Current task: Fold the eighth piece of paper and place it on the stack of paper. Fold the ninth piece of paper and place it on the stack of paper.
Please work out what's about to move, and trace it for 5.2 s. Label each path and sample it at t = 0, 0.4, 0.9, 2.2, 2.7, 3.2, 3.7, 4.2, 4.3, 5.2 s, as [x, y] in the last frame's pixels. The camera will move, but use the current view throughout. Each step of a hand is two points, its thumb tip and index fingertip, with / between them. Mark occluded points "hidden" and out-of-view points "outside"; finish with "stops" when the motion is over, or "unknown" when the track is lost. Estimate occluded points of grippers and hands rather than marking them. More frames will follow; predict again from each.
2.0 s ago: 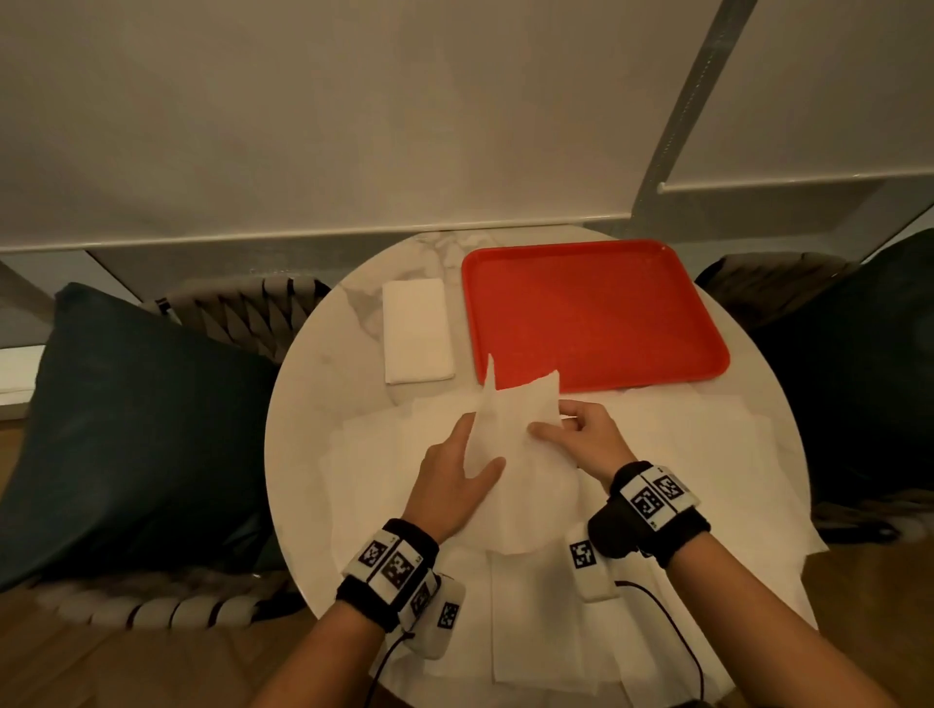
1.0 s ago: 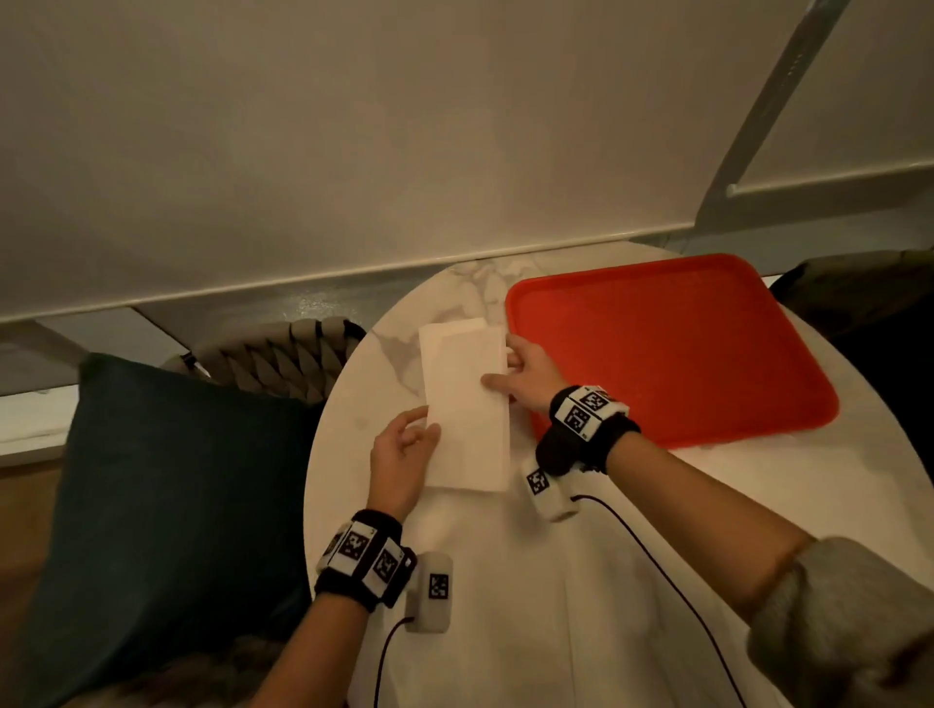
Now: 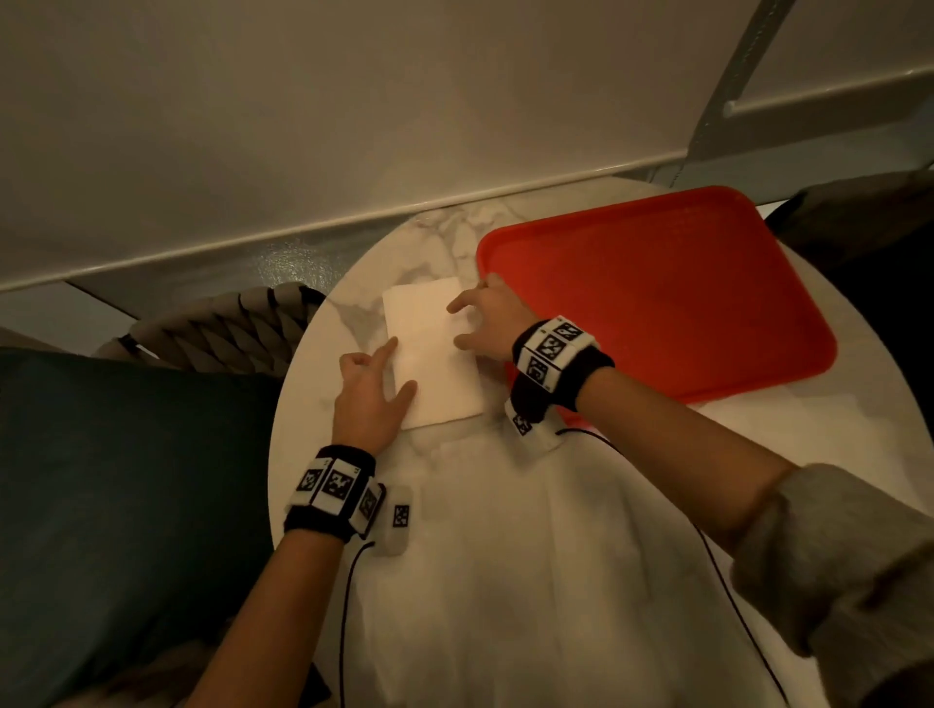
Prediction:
white paper sheet: [433, 352] [425, 322] [425, 322] [425, 322] [425, 322] [425, 322] [425, 322] [425, 322] [425, 322] hidden
white paper sheet: hidden hidden [622, 620] [561, 655] [517, 594] [538, 575] [505, 515] [453, 425] [441, 395] [433, 351]
left hand: [413, 381]/[393, 340] [479, 512]/[476, 494] [585, 591]/[557, 572] [504, 591]/[509, 563] [442, 555]/[429, 572] [520, 537]/[542, 541] [440, 501]/[483, 497] [414, 410]/[387, 374] [402, 378]/[399, 353] [420, 382]/[397, 329]
right hand: [456, 339]/[451, 308] [591, 464]/[583, 445] [591, 599]/[586, 555] [631, 609]/[622, 519] [560, 563]/[561, 512] [523, 580]/[529, 514] [521, 470]/[514, 439] [476, 399]/[477, 316] [466, 368]/[448, 318] [458, 349]/[451, 302]

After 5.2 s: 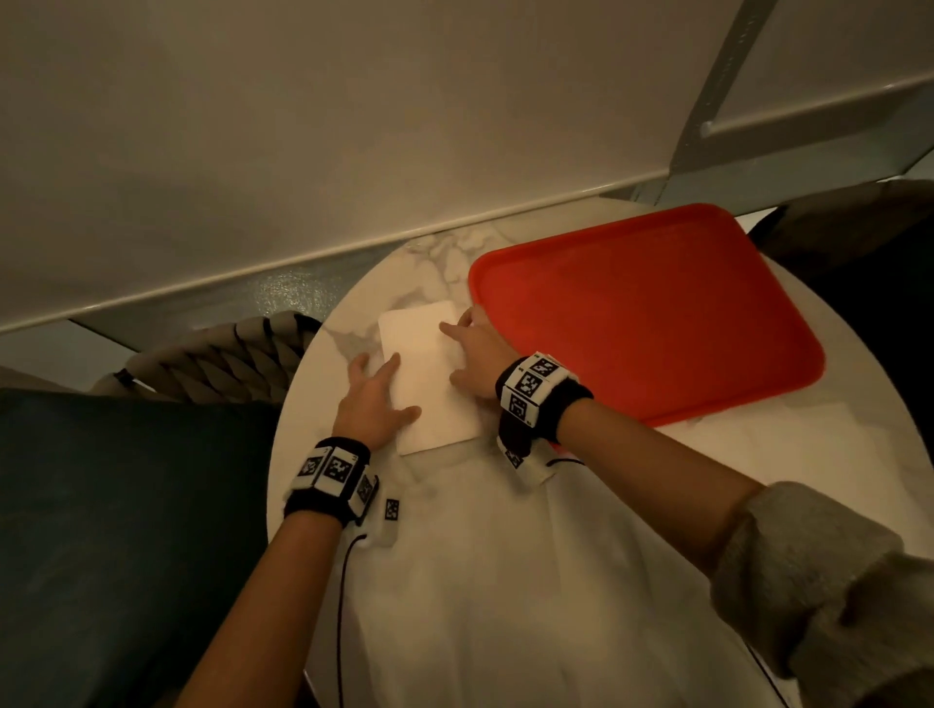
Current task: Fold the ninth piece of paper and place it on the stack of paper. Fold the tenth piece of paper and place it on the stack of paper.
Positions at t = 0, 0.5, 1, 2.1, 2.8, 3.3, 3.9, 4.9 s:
white paper sheet: hidden hidden [760, 533] [712, 557] [554, 542] [477, 492] [433, 378] [428, 371]
left hand: [419, 408]/[394, 356] [559, 506]/[557, 493] [743, 547]/[695, 499] [675, 587]/[676, 532] [602, 613]/[583, 594] [426, 498]/[423, 469] [404, 401]/[396, 341] [537, 527]/[534, 527]
right hand: [455, 375]/[447, 327] [711, 472]/[701, 448] [785, 560]/[777, 523] [797, 538]/[788, 482] [551, 544]/[541, 521] [489, 469]/[505, 400] [445, 372]/[439, 331] [605, 533]/[598, 514]

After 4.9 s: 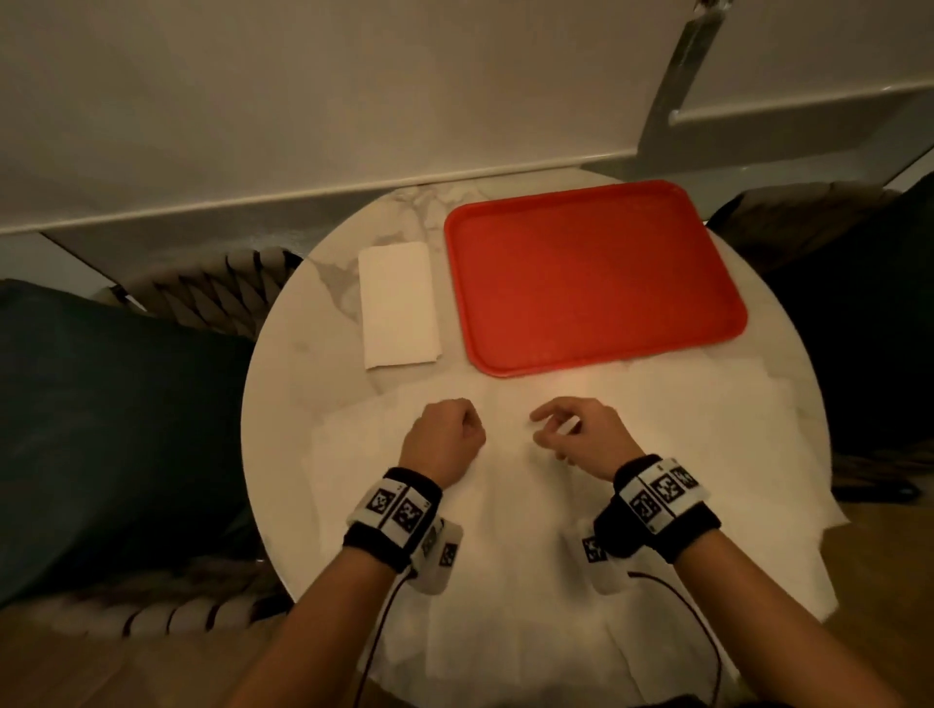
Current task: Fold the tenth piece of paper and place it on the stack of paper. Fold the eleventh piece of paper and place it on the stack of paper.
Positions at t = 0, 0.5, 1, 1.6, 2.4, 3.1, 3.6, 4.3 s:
white paper sheet: hidden [526, 486] [520, 482] [490, 470] [477, 485] [402, 381] [398, 302] [401, 307]
left hand: [478, 429]/[476, 431] [514, 558]/[514, 455] [494, 517]/[525, 465] [468, 513]/[492, 465] [445, 480]/[420, 416] [374, 385]/[372, 352] [372, 299]/[370, 261] [375, 313]/[370, 273]
right hand: [534, 436]/[532, 422] [536, 517]/[529, 475] [567, 458]/[562, 444] [559, 422]/[538, 460] [478, 475]/[464, 443] [413, 391]/[403, 332] [410, 296]/[405, 262] [423, 310]/[420, 271]

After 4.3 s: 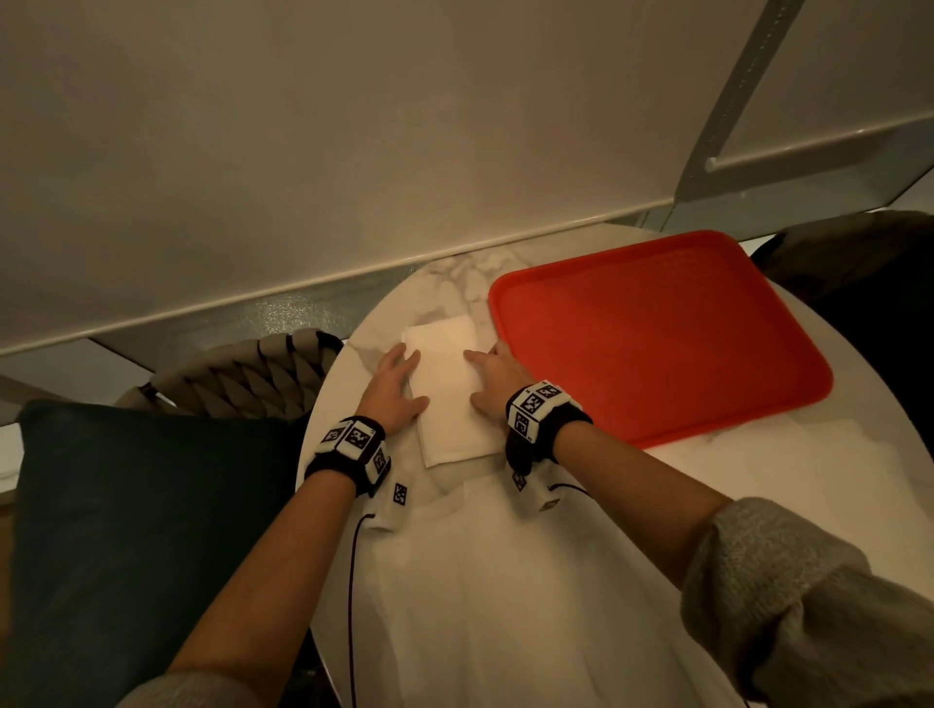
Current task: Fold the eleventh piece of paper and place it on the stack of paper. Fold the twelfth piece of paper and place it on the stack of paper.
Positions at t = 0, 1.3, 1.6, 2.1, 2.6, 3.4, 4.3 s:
white paper sheet: hidden [787, 696] [807, 683] outside [759, 676] [611, 608] [570, 592]
left hand: [425, 401]/[414, 355] [784, 638]/[729, 588] [799, 643]/[768, 615] [845, 679]/[830, 666] [716, 638]/[700, 594] [549, 648]/[537, 533] [486, 566]/[475, 541]
right hand: [477, 393]/[467, 350] [799, 644]/[764, 578] [839, 643]/[806, 570] [868, 652]/[833, 568] [766, 662]/[730, 607] [655, 565]/[652, 517] [567, 597]/[547, 572]

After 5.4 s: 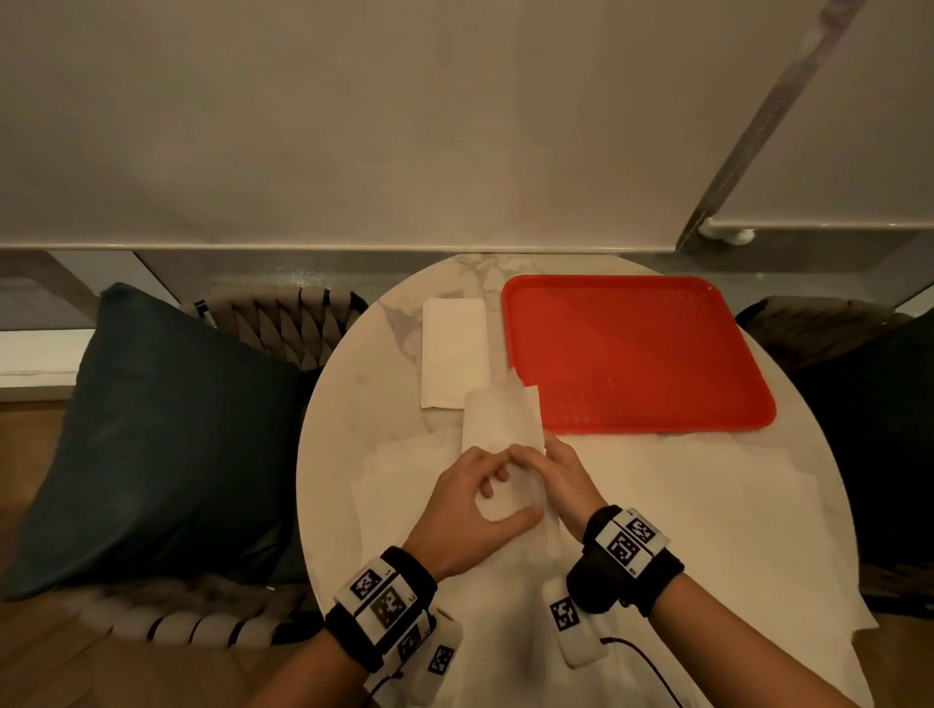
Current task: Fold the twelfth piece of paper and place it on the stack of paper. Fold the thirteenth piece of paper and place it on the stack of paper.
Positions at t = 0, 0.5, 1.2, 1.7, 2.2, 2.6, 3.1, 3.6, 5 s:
white paper sheet: [505, 460] [465, 363] [456, 355] stops
white paper sheet: hidden hidden hidden hidden [669, 575] [669, 575] [671, 564] [784, 578] [610, 536]
left hand: [537, 503]/[525, 454] [438, 364]/[443, 329] [435, 363]/[431, 324] [499, 415]/[501, 398] [641, 555]/[616, 505] [639, 549]/[644, 523] [631, 557]/[629, 536] [657, 524]/[652, 527] [588, 582]/[549, 495]
right hand: [514, 445]/[505, 441] [476, 353]/[490, 320] [474, 348]/[471, 323] [592, 411]/[589, 398] [684, 594]/[686, 541] [688, 582]/[701, 535] [694, 548]/[693, 545] [787, 528]/[778, 532] [651, 560]/[669, 489]

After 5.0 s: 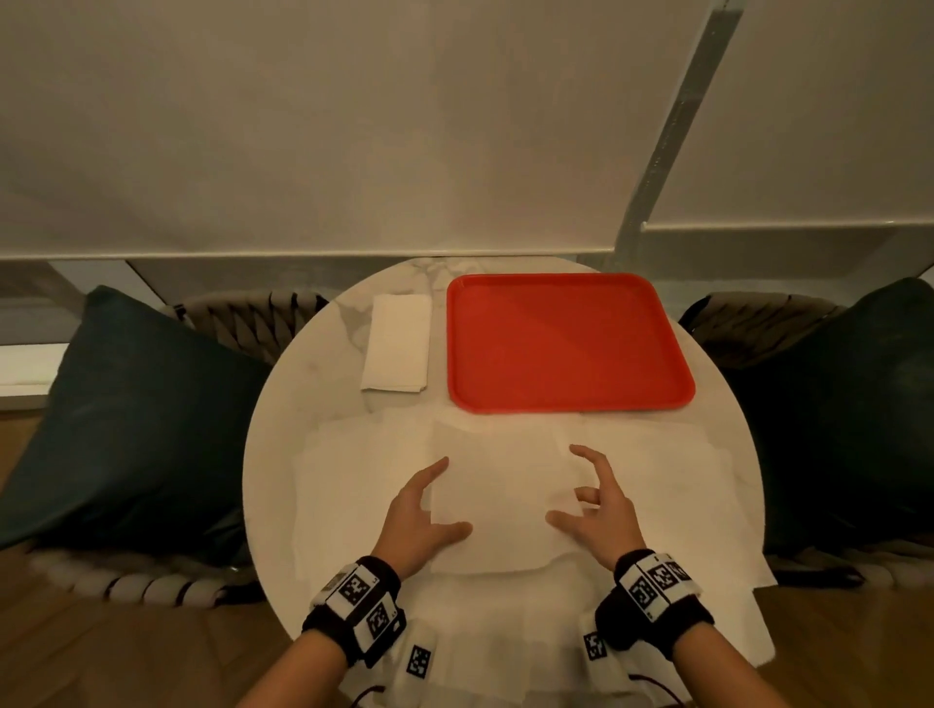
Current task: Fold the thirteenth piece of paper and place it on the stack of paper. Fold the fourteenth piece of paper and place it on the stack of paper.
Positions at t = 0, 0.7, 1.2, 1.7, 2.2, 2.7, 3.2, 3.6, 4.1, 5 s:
white paper sheet: [506, 493] [447, 476] [424, 399] [397, 342] stops
white paper sheet: hidden hidden hidden hidden hidden hidden [645, 605] [645, 605] [644, 545] [543, 511]
left hand: [479, 530]/[455, 459] [432, 475]/[422, 419] [398, 398]/[392, 368] [373, 346]/[374, 325] [381, 350]/[381, 329] [411, 355]/[414, 335] [615, 575]/[601, 542] [627, 561]/[608, 561] [602, 480]/[601, 492] [513, 494]/[513, 500]
right hand: [545, 515]/[565, 452] [440, 491]/[457, 444] [437, 390]/[437, 374] [407, 328]/[429, 297] [422, 340]/[415, 329] [470, 360]/[479, 336] [651, 575]/[655, 538] [652, 609]/[658, 550] [651, 534]/[636, 510] [595, 508]/[624, 508]

